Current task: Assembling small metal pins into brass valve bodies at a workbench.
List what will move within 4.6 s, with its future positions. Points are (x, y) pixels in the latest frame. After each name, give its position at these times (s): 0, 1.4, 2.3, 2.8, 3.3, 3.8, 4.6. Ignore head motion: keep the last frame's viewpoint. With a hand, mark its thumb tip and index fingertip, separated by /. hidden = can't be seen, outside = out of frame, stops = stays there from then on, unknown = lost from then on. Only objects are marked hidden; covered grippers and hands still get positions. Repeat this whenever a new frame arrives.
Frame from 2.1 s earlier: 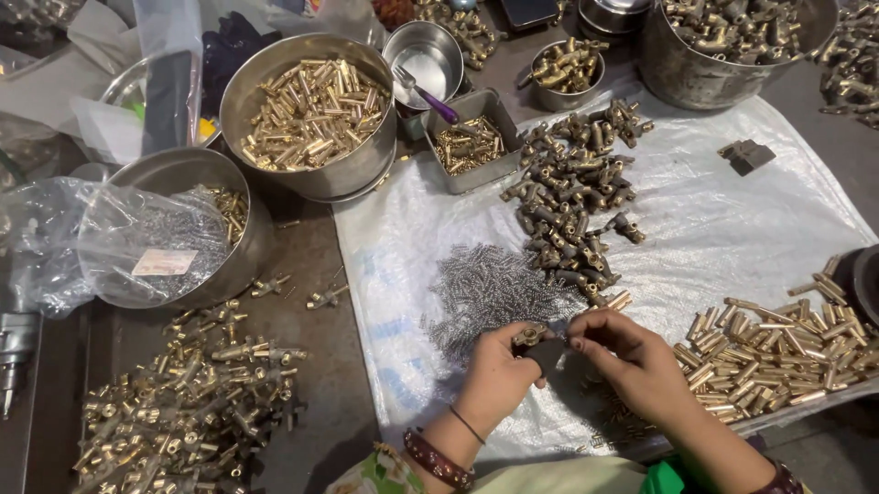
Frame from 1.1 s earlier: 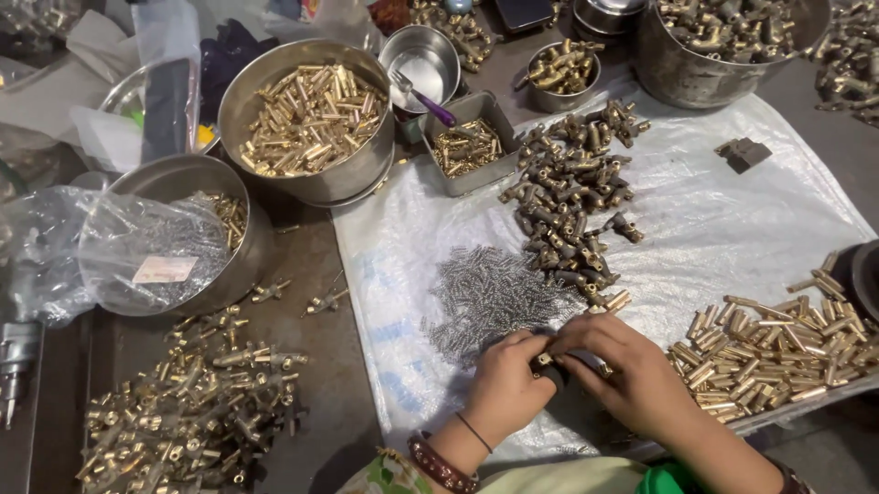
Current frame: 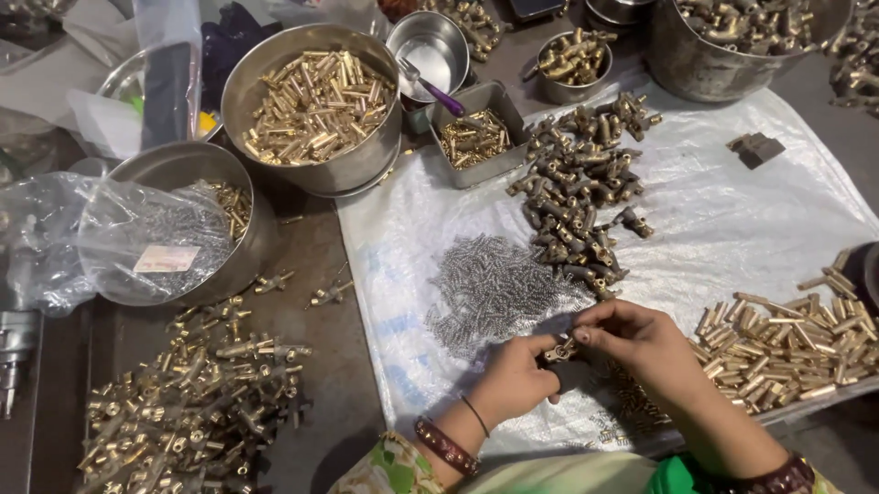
brass valve body: (558, 351) (547, 370) (547, 369) (537, 391) (541, 385) (540, 382) (547, 392)
brass valve body: hidden hidden hidden (607, 278) (660, 290) (562, 331) (562, 345)
brass valve body: hidden hidden hidden hidden (622, 301) (692, 279) (692, 279)
left hand: (561, 379)/(576, 364) (549, 327)/(567, 373) (544, 341)/(559, 357) (561, 347)/(552, 385) (561, 352)/(582, 358) (564, 352)/(579, 335) (565, 362)/(579, 343)
right hand: (585, 335)/(579, 327) (608, 392)/(595, 369) (568, 374)/(574, 355) (603, 286)/(609, 263) (661, 295)/(658, 279) (591, 332)/(585, 313) (598, 354)/(586, 333)

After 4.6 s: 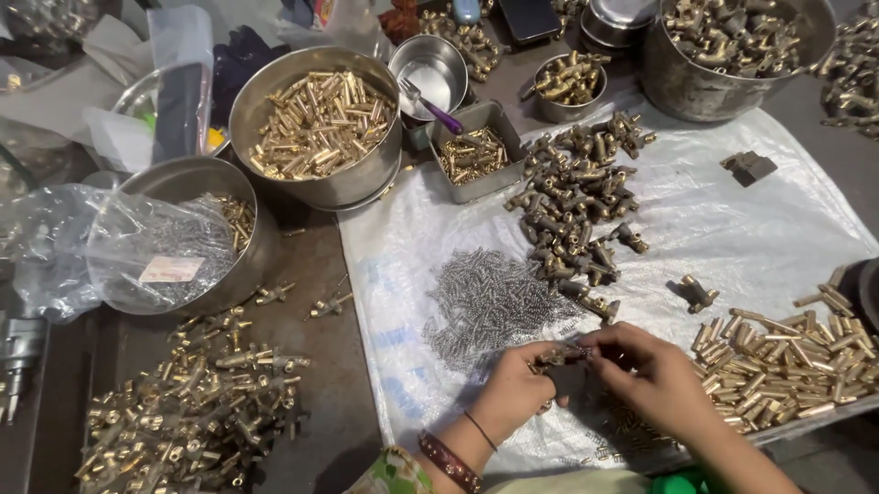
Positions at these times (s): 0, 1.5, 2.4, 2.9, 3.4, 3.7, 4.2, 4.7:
brass valve body: (545, 402) hidden (534, 408) (527, 398) stops
brass valve body: (560, 355) (551, 363) (559, 390) (543, 375) (535, 370) (543, 367) stops
left hand: (564, 373)/(578, 353) (569, 378)/(589, 366) (565, 373)/(575, 387) (543, 335)/(559, 361) (535, 332)/(550, 349) (542, 329)/(553, 348) (548, 336)/(554, 355) (545, 336)/(555, 351)
right hand: (597, 365)/(585, 343) (690, 330)/(701, 313) (581, 376)/(576, 358) (603, 411)/(586, 390) (559, 361)/(561, 347) (560, 370)/(571, 357) stops

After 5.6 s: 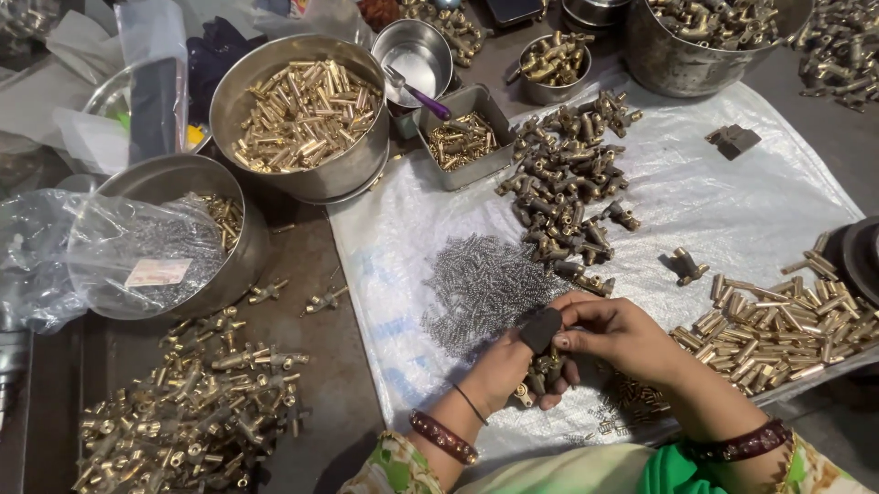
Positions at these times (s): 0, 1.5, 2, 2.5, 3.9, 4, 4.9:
brass valve body: (687, 266) (687, 266) (691, 269) hidden (564, 351) (564, 346) (563, 375)
left hand: (547, 316)/(575, 304) (535, 318)/(550, 338) (339, 339)/(335, 299) (476, 340)/(497, 309) (571, 375)/(586, 349) (562, 376)/(580, 346) (566, 350)/(573, 364)
right hand: (560, 340)/(553, 344) (561, 349)/(564, 335) (672, 279)/(675, 269) (593, 335)/(582, 284) (660, 304)/(661, 289) (619, 328)/(611, 312) (588, 363)/(577, 345)

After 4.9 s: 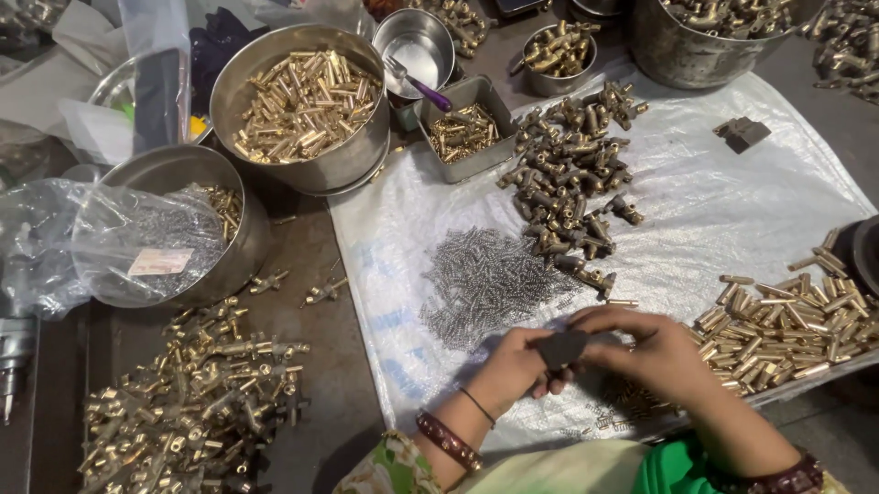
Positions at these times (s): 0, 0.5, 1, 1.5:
brass valve body: (560, 370) (542, 356) stops
left hand: (565, 346)/(572, 360) (548, 320)/(562, 353) (533, 316)/(548, 336) (537, 331)/(554, 339)
right hand: (587, 359)/(576, 341) (619, 377)/(591, 353) (563, 347)/(561, 333) (565, 349)/(564, 336)

